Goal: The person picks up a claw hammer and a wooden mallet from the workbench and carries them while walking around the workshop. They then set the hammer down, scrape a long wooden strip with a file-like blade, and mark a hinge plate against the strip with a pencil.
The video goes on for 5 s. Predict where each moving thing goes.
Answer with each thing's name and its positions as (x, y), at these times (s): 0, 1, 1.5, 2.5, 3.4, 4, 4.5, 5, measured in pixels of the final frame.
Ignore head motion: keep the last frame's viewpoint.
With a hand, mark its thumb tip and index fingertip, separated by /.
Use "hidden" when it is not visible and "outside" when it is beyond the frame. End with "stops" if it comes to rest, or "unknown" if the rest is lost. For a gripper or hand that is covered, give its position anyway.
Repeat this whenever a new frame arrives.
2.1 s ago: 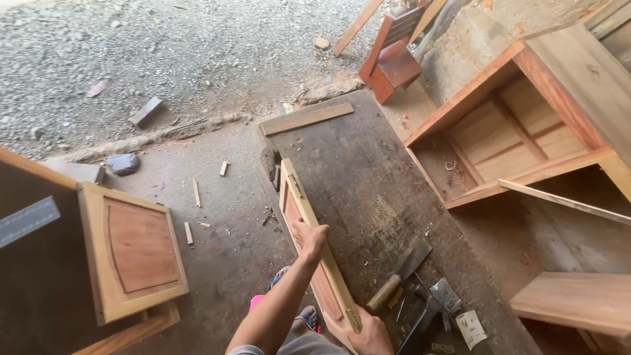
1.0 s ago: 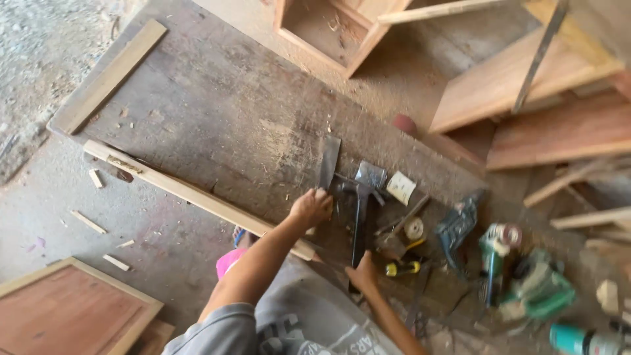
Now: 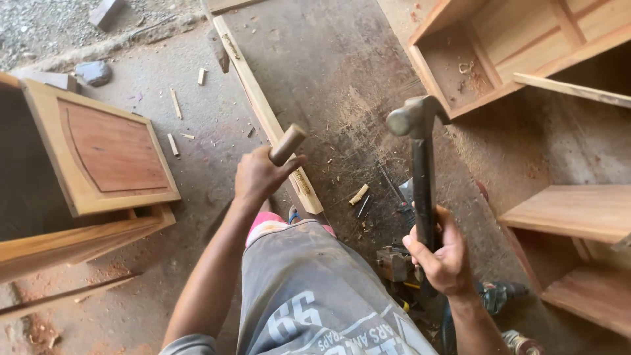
black claw hammer: (423, 182) (416, 191) (424, 188) (419, 181) (395, 173) (376, 158) (368, 187) (389, 176)
wide chisel with a wooden handle: (258, 174) (246, 158) (271, 153) (277, 137) (273, 170) (298, 158) (303, 180) (293, 151)
left hand: (304, 160)/(279, 163) (278, 164)/(260, 138) (302, 142)/(291, 141) (300, 124)/(294, 126) (301, 158)/(293, 159) (325, 153)/(323, 156) (328, 163)/(326, 163) (318, 166)/(313, 173)
right hand: (409, 240)/(417, 211) (406, 248)/(414, 219) (414, 249)/(422, 216) (416, 247)/(422, 209) (416, 256)/(430, 193) (429, 253)/(429, 189) (427, 256)/(412, 197) (439, 266)/(447, 204)

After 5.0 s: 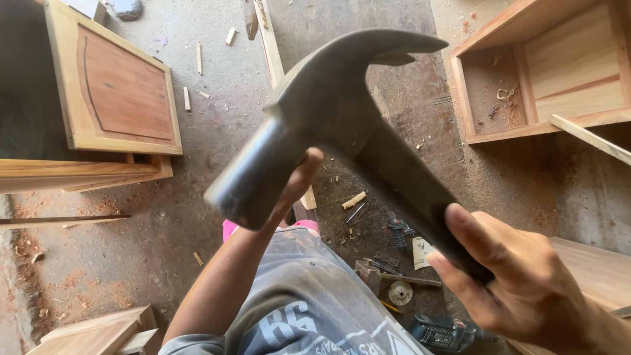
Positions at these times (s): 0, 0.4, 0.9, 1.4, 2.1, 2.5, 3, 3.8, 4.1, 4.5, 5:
black claw hammer: (386, 163) (360, 167) (374, 153) (365, 167) (419, 184) (427, 174) (425, 179) (432, 171) (443, 168) (452, 173) (374, 195)
wide chisel with a wooden handle: (290, 130) (280, 102) (292, 131) (303, 157) (252, 179) (272, 113) (279, 133) (301, 136) (310, 138) (294, 148) (302, 152)
left hand: (317, 147)/(312, 155) (312, 110)/(308, 112) (318, 121)/(316, 136) (324, 149)/(320, 158) (311, 189)/(285, 162) (314, 128)/(279, 101) (314, 132)/(301, 134) (353, 173)/(341, 167) (340, 167)/(324, 157) (324, 158)/(313, 154) (331, 177)/(326, 158)
right hand: (436, 265)/(448, 199) (420, 252)/(409, 187) (436, 261)/(433, 182) (427, 249)/(422, 182) (456, 274)/(465, 210) (455, 269)/(467, 203) (458, 276)/(469, 210) (464, 271)/(480, 198) (470, 278)/(493, 204) (479, 282)/(508, 209) (446, 281)/(440, 210)

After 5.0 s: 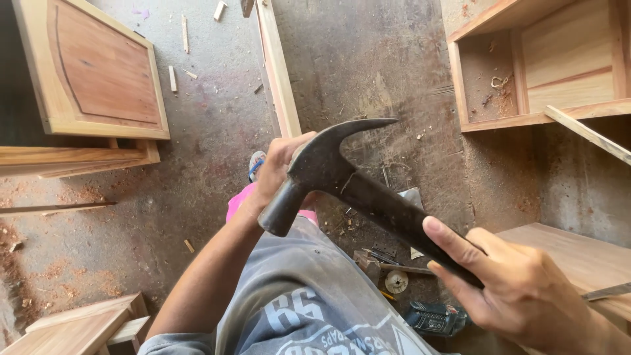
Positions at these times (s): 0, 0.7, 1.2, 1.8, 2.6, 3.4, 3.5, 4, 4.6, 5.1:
black claw hammer: (373, 199) (398, 191) (415, 186) (399, 182) (398, 174) (430, 141) (427, 139) (411, 142) (398, 131) (405, 122)
wide chisel with a wooden handle: (299, 156) (270, 110) (256, 116) (288, 120) (280, 142) (209, 1) (220, 13) (232, 89) (189, 5) (193, 12)
left hand: (329, 181)/(323, 161) (297, 100)/(279, 99) (305, 108)/(286, 116) (316, 117)/(308, 125) (311, 141)/(296, 149) outside (252, 2)/(222, 2) (259, 76)/(248, 67) outside outside
right hand: (445, 284)/(440, 214) (439, 271)/(440, 209) (448, 271)/(465, 207) (437, 271)/(452, 203) (429, 258)/(439, 195) (444, 233)/(465, 167) (442, 231)/(462, 166) (428, 216)/(442, 159) (414, 216)/(429, 153) (419, 212)/(437, 153)

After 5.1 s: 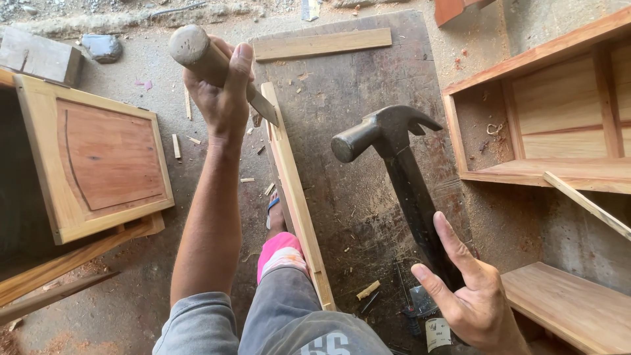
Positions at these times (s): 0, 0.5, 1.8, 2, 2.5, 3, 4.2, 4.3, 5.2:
black claw hammer: (411, 189) (388, 195) (350, 135) (377, 124) (360, 134) (340, 140) (379, 142) (376, 144) (369, 138)
wide chisel with a wooden handle: (229, 77) (234, 51) (271, 89) (274, 98) (278, 98) (278, 119) (259, 57) (260, 53) (307, 42)
left hand: (245, 50)/(234, 55) (259, 30)/(242, 22) (286, 84)/(285, 86) (300, 89)/(289, 84) (295, 95)/(290, 95) (296, 113)/(294, 97) (292, 40)/(263, 24) (295, 36)/(263, 14) (321, 43)/(312, 20)
right hand: (423, 275)/(440, 221) (400, 274)/(415, 214) (385, 217)/(388, 150) (409, 229)/(429, 158) (396, 229)/(407, 160) (385, 221)/(387, 154) (409, 237)/(420, 169) (408, 239)/(418, 172) (403, 236)/(414, 167)

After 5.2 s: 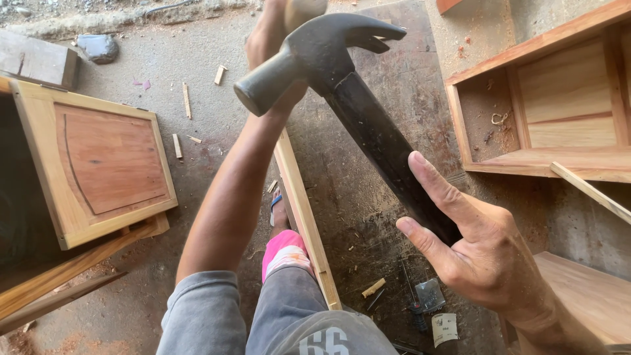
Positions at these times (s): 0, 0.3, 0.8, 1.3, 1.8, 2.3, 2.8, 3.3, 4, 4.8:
black claw hammer: (367, 123) (361, 84) (327, 83) (392, 80) (388, 108) (386, 114) (386, 115) (406, 77) (358, 108) (368, 113)
wide chisel with a wooden handle: (299, 20) (249, 68) (258, 68) (252, 99) (214, 82) (225, 59) (251, 63) (260, 70) (234, 47) (235, 81)
left hand: (314, 19)/outside (273, 50)/(242, 34) (277, 74)/(272, 71) (280, 105)/(262, 98) (243, 55)/(208, 45) (249, 29)/(224, 10) (280, 42)/(269, 45) (299, 52)/(293, 21) (270, 36)/(252, 16) (275, 67)/(254, 63)
right hand: (406, 228)/(416, 153) (403, 204)/(423, 135) (370, 175)/(371, 106) (415, 175)/(430, 99) (414, 200)/(425, 130) (414, 214)/(426, 142) (412, 213)/(425, 140) (430, 206)/(460, 118) (398, 205)/(403, 132) (403, 215)/(415, 139)

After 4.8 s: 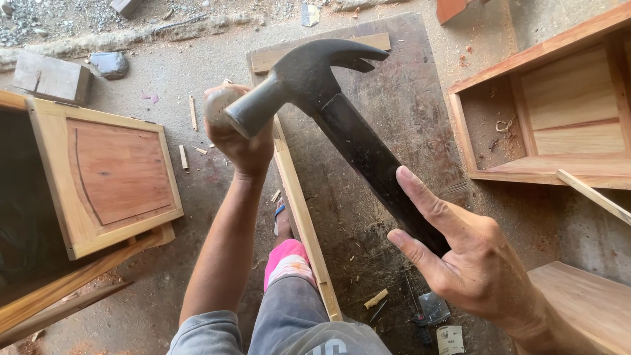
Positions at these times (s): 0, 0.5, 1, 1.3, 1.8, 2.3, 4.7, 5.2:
black claw hammer: (358, 143) (358, 87) (328, 98) (331, 102) (323, 120) (333, 132) (450, 256) (450, 256)
wide chisel with a wooden handle: (231, 114) (238, 89) (261, 83) (257, 83) (258, 98) (278, 110) (331, 242) (367, 225)
left hand: (269, 100)/(249, 98) (265, 72)/(248, 70) (284, 73)/(267, 57) (283, 70)/(271, 64) (278, 90)/(272, 88) (298, 107)/(300, 96) unknown
right hand: (397, 240)/(403, 167) (400, 214)/(420, 140) (376, 188)/(383, 119) (386, 210)/(389, 140) (384, 228)/(383, 152) (387, 223)/(385, 151) (315, 234)/(334, 191) (362, 205)/(400, 191)

